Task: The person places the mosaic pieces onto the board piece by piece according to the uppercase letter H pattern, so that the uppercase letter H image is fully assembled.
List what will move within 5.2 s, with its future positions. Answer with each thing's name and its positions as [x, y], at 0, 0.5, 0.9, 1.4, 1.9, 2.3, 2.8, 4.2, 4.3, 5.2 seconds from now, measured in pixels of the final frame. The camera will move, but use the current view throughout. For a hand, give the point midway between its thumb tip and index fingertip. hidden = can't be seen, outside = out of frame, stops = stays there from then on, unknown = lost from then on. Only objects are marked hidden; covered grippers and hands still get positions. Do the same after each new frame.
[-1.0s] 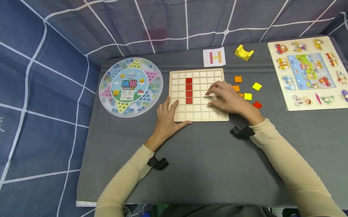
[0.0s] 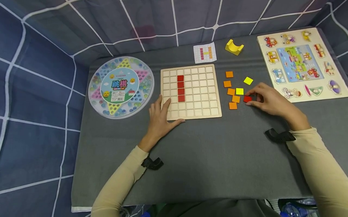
red square tile: [247, 99] [246, 98] [247, 99] [246, 99] [246, 99] [246, 98] [209, 99] [182, 106] stops
right hand: [249, 100] [248, 99] [248, 99] [248, 99] [248, 98] [247, 98] [210, 100] [181, 107] stops

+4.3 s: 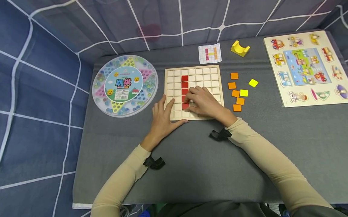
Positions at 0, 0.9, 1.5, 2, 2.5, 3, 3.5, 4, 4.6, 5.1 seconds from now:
yellow square tile: [244, 93] [244, 93] [244, 93] [244, 93] [244, 92] [244, 91] [244, 92] [244, 91] [244, 91] [236, 89]
right hand: [184, 107] [185, 107] [221, 94] [245, 90] [246, 93] [246, 91] [246, 91] [246, 91] [246, 91] [237, 89]

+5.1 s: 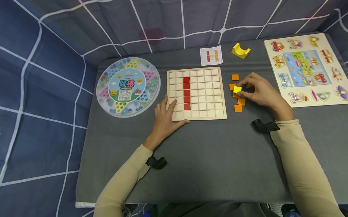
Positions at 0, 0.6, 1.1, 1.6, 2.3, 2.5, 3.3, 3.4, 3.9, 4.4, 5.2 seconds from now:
yellow square tile: [237, 89] [197, 91] [195, 91] stops
yellow square tile: [254, 84] [254, 84] [254, 84] [254, 84] [254, 84] [253, 84] [250, 85] [250, 85] [249, 86] [249, 86] [244, 84]
right hand: [238, 90] [196, 91] [194, 92] [193, 94] [224, 88] [239, 84] [248, 84] [249, 84] [249, 84] [248, 85] [242, 83]

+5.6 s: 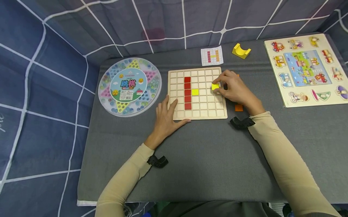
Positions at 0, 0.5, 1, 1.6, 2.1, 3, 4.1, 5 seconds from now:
yellow square tile: [215, 87] [203, 91] stops
orange square tile: [236, 77] [236, 77] [236, 77] [236, 77] [236, 77] [236, 76] [228, 77] [208, 78]
right hand: [214, 87] [201, 92] [200, 92] [223, 81] [236, 75] [235, 75] [228, 76] [207, 77]

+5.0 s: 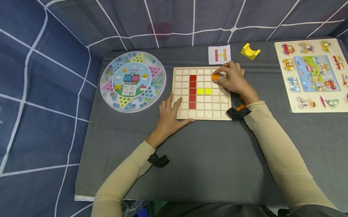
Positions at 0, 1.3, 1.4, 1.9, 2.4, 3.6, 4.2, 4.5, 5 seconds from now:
orange square tile: hidden hidden hidden [240, 88] [240, 86] [241, 86] [239, 84] [230, 86] [217, 84]
right hand: [214, 77] [220, 78] [225, 78] [240, 84] [241, 85] [241, 85] [240, 84] [231, 85] [217, 83]

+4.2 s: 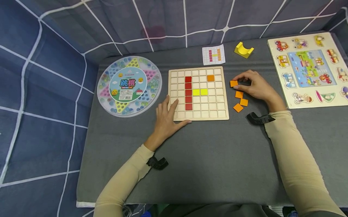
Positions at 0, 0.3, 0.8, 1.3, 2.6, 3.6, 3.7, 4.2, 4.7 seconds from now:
orange square tile: [234, 83] [225, 85] [212, 84] stops
right hand: [235, 83] [226, 85] [212, 83] [212, 84] [233, 92] [238, 93] stops

